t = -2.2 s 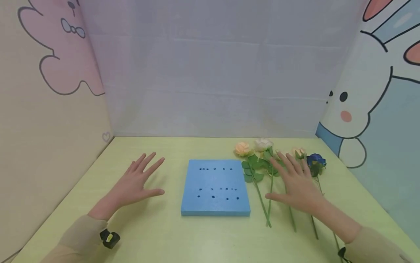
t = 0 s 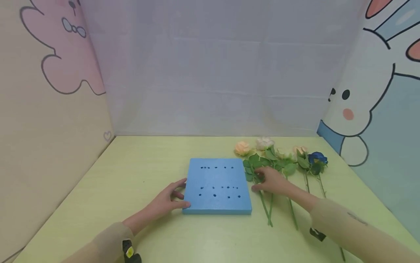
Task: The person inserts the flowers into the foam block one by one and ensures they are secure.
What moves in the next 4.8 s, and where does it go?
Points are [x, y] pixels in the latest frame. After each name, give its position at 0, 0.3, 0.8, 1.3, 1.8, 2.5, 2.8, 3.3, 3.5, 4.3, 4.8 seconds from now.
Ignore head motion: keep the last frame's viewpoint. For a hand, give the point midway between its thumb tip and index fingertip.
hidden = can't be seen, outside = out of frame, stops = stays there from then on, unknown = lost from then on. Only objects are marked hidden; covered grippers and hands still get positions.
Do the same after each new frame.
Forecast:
peach rose with leafy stem: [253, 174] [253, 174] [252, 174] [250, 166] [248, 162] [250, 137] [250, 128] [242, 123] [240, 122] [222, 121] [211, 120]
right hand: [252, 181] [252, 181] [251, 179] [249, 171] [249, 167] [250, 145] [249, 138] [240, 135] [237, 134] [216, 134] [207, 132]

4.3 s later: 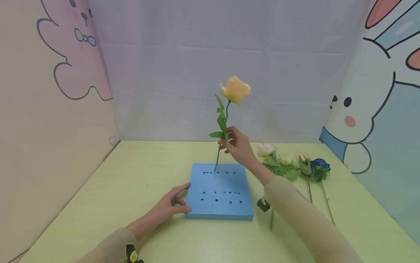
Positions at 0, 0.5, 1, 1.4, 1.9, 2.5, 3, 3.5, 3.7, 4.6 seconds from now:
peach rose with leafy stem: [224, 126] [214, 125] [211, 127] [209, 128] [208, 131] [208, 132] stops
right hand: [219, 138] [210, 137] [207, 139] [205, 140] [204, 142] [204, 145] [204, 147] [204, 151] [204, 152] [203, 157]

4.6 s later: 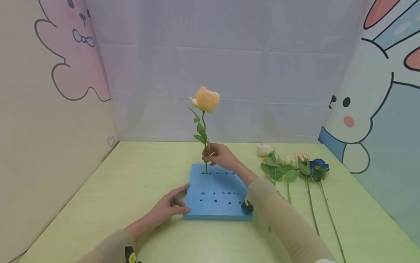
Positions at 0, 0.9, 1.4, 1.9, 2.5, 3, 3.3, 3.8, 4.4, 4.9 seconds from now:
pale pink rose with leafy stem: [275, 179] [275, 179] [275, 179] [275, 179] [275, 179] [275, 179] [275, 179] [275, 179] [275, 186] [267, 185]
right hand: [202, 157] [203, 156] [208, 157] [216, 161] [235, 167] [255, 176] [263, 179] [269, 183] [271, 186] [267, 187]

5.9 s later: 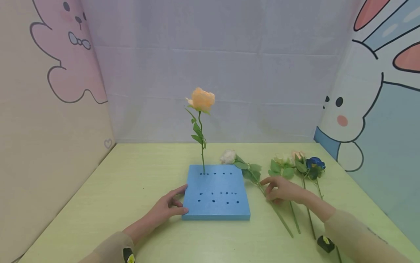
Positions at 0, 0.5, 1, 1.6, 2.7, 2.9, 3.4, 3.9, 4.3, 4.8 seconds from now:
pale pink rose with leafy stem: [258, 183] [258, 176] [258, 166] [252, 153] [242, 126] [241, 124] [239, 121] stops
right hand: [262, 191] [262, 187] [261, 180] [254, 169] [239, 145] [238, 142] [236, 141] [235, 151] stops

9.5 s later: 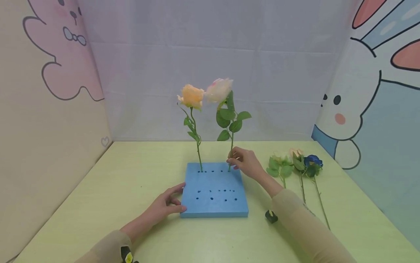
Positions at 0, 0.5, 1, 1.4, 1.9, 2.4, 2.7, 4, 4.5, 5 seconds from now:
right hand: [227, 160] [227, 160] [227, 160] [226, 160] [226, 160] [227, 159] [229, 159] [248, 160] [266, 167] [274, 174]

